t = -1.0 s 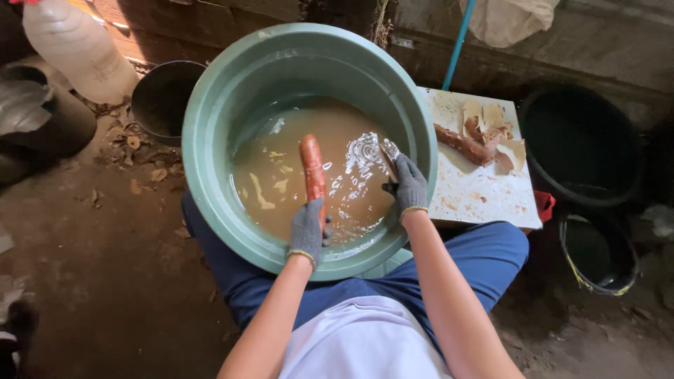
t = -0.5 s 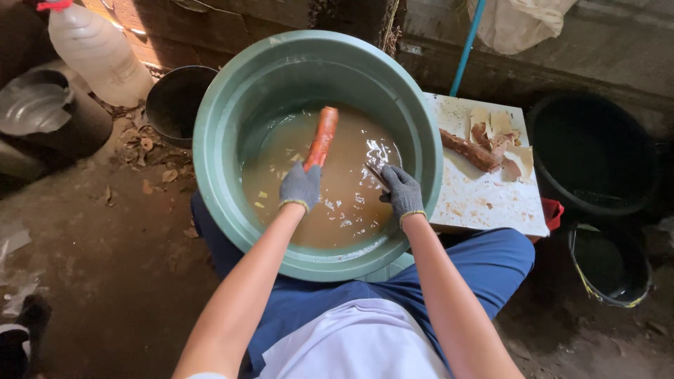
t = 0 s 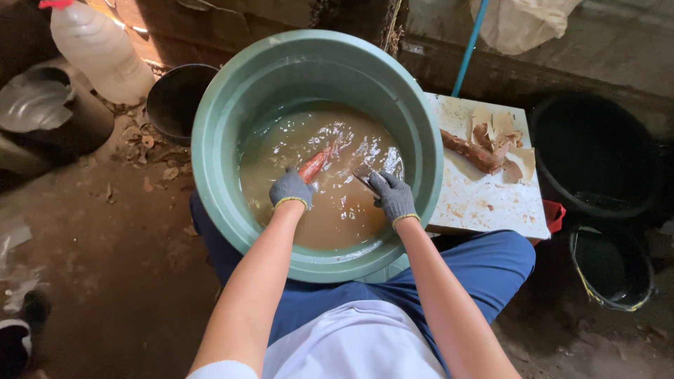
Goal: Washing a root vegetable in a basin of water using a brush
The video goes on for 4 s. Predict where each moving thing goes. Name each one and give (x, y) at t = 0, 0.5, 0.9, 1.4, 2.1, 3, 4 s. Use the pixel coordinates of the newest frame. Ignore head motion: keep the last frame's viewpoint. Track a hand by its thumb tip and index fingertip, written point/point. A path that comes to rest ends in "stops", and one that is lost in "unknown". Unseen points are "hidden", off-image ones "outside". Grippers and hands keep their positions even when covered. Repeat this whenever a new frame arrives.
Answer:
reddish-orange root vegetable: (312, 167) (315, 171) (316, 172) (319, 176) (320, 169) (319, 161) (325, 178)
small dark scrubbing brush: (368, 181) (367, 181) (365, 178) (364, 182) (351, 184) (343, 205) (354, 189)
left hand: (310, 185)/(292, 175) (300, 184)/(294, 176) (314, 186)/(296, 180) (309, 190)/(298, 174) (314, 160)/(302, 144) (317, 161)/(304, 147) (320, 195)/(307, 191)
right hand: (371, 175)/(376, 175) (369, 174)/(375, 175) (369, 175)/(374, 176) (366, 176)/(374, 176) (357, 185)/(365, 179) (342, 209)/(351, 197) (356, 188)/(363, 187)

